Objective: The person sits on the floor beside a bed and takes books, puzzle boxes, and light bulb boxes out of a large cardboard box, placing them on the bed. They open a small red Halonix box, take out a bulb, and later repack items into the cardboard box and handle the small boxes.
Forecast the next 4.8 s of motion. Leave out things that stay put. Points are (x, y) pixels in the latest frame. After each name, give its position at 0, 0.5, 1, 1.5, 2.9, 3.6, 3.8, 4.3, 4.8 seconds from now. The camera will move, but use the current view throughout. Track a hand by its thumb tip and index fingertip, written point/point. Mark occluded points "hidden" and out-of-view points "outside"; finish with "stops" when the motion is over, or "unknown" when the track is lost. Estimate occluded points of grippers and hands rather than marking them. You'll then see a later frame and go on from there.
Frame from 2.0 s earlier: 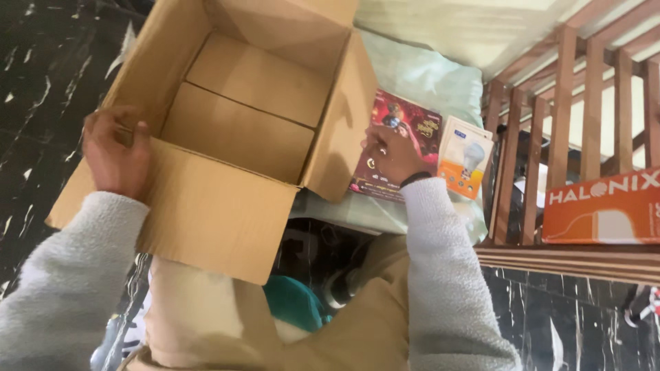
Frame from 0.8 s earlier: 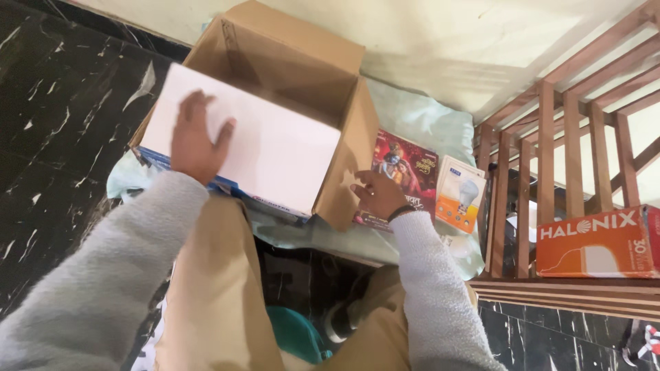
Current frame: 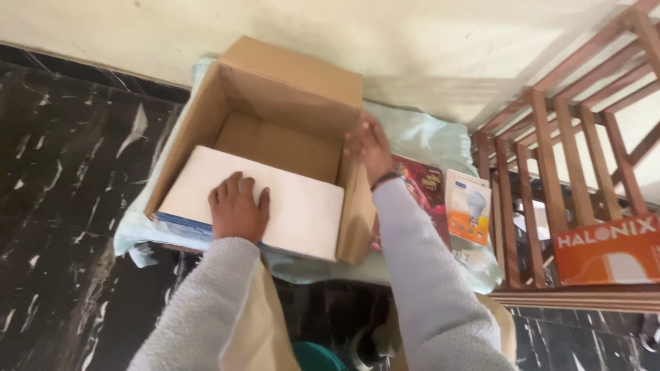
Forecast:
left hand: (265, 192)/(251, 182) (267, 192)/(253, 181) (262, 191)/(253, 182) (263, 194)/(253, 185) (258, 195)/(252, 189) (259, 194)/(253, 188) (260, 194)/(254, 189) (234, 186)/(237, 180) (188, 194)/(154, 190)
right hand: (364, 123)/(360, 117) (368, 84)/(362, 83) (380, 112)/(357, 109) (366, 207)/(367, 195) (368, 249)/(362, 246) (461, 265)/(439, 235) (446, 239)/(414, 209) (326, 233)/(323, 207) (317, 236)/(318, 205)

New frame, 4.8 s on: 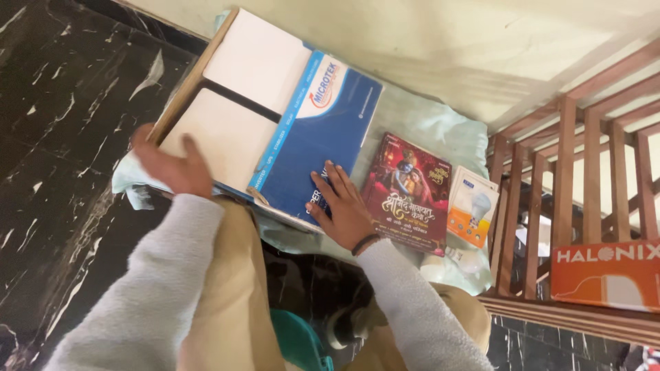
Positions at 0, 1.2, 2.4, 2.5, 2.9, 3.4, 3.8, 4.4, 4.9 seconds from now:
large blue Microtek cardboard box: (268, 124) (276, 120) (278, 104) (286, 105) (377, 87) (521, 122) (543, 138) (549, 147) (610, 148)
left hand: (185, 140)/(151, 128) (194, 125)/(174, 103) (177, 128)/(156, 134) (186, 122)/(161, 122) (262, 82)/(239, 75) (426, 66)/(404, 50) (433, 99)/(415, 85) (472, 78)/(457, 51) (535, 94)/(538, 58)
right hand: (308, 205)/(315, 174) (325, 191)/(344, 163) (363, 173)/(363, 172) (374, 171)/(366, 169) (448, 176)/(430, 162) (529, 222)/(516, 203) (533, 249)/(523, 229) (494, 254)/(476, 239) (480, 226)/(455, 206)

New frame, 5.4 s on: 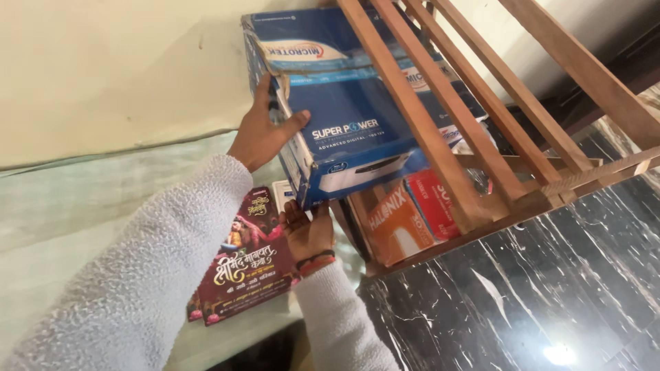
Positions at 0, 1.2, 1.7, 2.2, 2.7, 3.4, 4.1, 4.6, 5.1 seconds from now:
large blue Microtek cardboard box: (356, 103) (278, 193) stops
dark red illustrated booklets: (245, 258) (245, 258) (223, 251) (240, 242) (228, 245) (223, 249) (222, 249) (220, 246) (216, 249)
left hand: (306, 116)/(266, 75) (243, 239)/(224, 196) (50, 361)/(50, 348) outside/(42, 360) (142, 336)/(138, 326) (193, 306)/(181, 304) (199, 327)/(183, 285) (199, 318)/(198, 288) (211, 331)/(185, 287)
right hand: (325, 199)/(306, 199) (306, 183)/(289, 185) (197, 257)/(194, 266) (254, 305)/(236, 278) (243, 307)/(233, 283) (303, 310)/(313, 282) (257, 310)/(268, 284) (251, 304)/(262, 283) (244, 308)/(258, 283)

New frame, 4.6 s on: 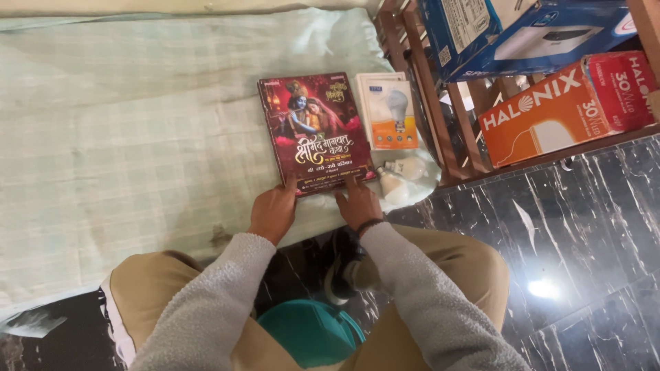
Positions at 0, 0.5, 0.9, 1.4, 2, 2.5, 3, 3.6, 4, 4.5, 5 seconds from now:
red and orange Halonix box: (562, 108) (562, 108) (562, 108) (562, 108) (562, 108) (563, 106) (530, 98) (261, 157) (236, 181) (256, 185) (250, 188)
left hand: (292, 197)/(291, 170) (310, 208)/(285, 165) (279, 198)/(262, 174) (265, 206)/(251, 185) (268, 205)/(258, 187) (269, 195)/(260, 181) (253, 193)/(241, 177) (209, 172)/(197, 157) (196, 173)/(190, 165) (212, 169)/(210, 166) (208, 192)/(204, 172)
right hand: (337, 193)/(347, 176) (329, 195)/(341, 176) (356, 166)/(365, 158) (377, 143)/(409, 121) (371, 132)/(396, 114) (494, 111)/(511, 94) (527, 119)/(545, 115) (283, 191)/(287, 181) (247, 218)/(252, 200) (283, 184)/(291, 150) (285, 173)/(282, 164)

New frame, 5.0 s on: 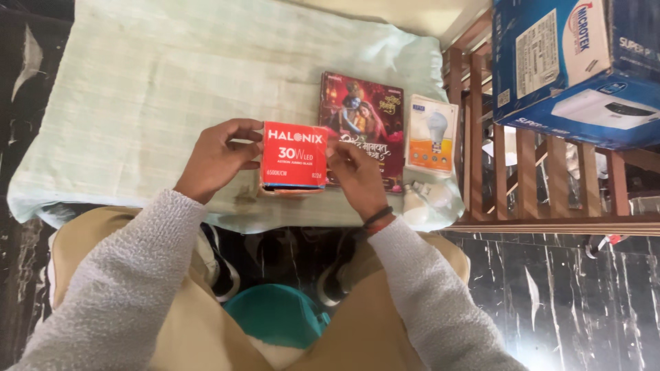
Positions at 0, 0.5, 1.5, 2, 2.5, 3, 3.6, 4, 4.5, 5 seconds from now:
red and orange Halonix box: (294, 158) (294, 159) (297, 155) (296, 157) (298, 157) (297, 156) (295, 159) (293, 157) (289, 156) (280, 157)
left hand: (261, 146)/(263, 128) (260, 139)/(267, 129) (262, 134)/(264, 130) (266, 139)/(265, 130) (267, 122)/(261, 121) (252, 133)/(214, 99) (276, 164)/(262, 132) (268, 162)/(261, 123) (264, 163)/(262, 113) (255, 159)/(250, 116)
right hand: (330, 153)/(329, 146) (326, 156)/(327, 161) (341, 140)/(332, 122) (301, 162)/(314, 147) (278, 195)/(273, 158) (313, 161)/(321, 135) (284, 183)/(302, 163) (275, 188)/(294, 169) (317, 163)/(331, 168) (362, 157)/(365, 159)

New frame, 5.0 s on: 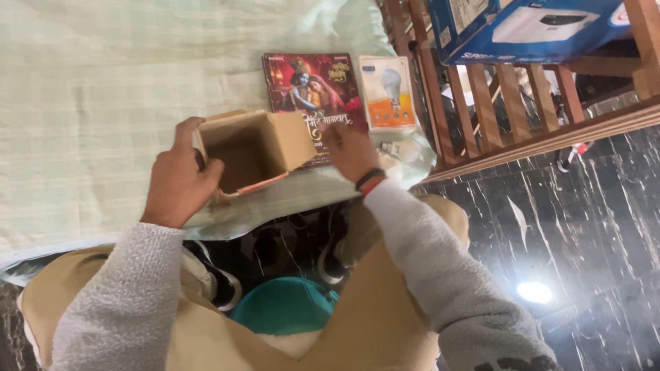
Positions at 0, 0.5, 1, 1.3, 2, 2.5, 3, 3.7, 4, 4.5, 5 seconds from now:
red and orange Halonix box: (244, 153) (244, 146) (242, 144) (255, 142) (251, 162) (252, 163) (242, 152) (244, 152) (247, 151) stops
white LED bulb: (389, 165) (380, 165) (373, 107) (357, 105) (253, 160) (237, 170) (237, 170) (237, 170) (237, 170) hidden hidden
white LED bulb: (403, 150) (403, 150) (403, 150) (403, 150) (403, 150) (403, 150) (393, 148) (361, 104) (332, 95) (253, 157) hidden
left hand: (217, 160)/(198, 118) (215, 157)/(197, 112) (214, 155)/(195, 111) (227, 151)/(212, 103) (233, 166)/(222, 120) (225, 164)/(214, 117) (212, 157)/(198, 112) (214, 156)/(199, 111) (220, 151)/(206, 109) (227, 156)/(212, 115) (225, 157)/(211, 121)
right hand: (325, 131)/(329, 133) (373, 181)/(381, 159) (360, 129)/(386, 98) (362, 104)/(372, 81) (248, 171)/(274, 150) (310, 127)/(314, 117) (380, 147)/(393, 129) (350, 122)/(369, 90) (318, 116)/(335, 78) (247, 163)/(262, 145) (249, 152)/(252, 144)

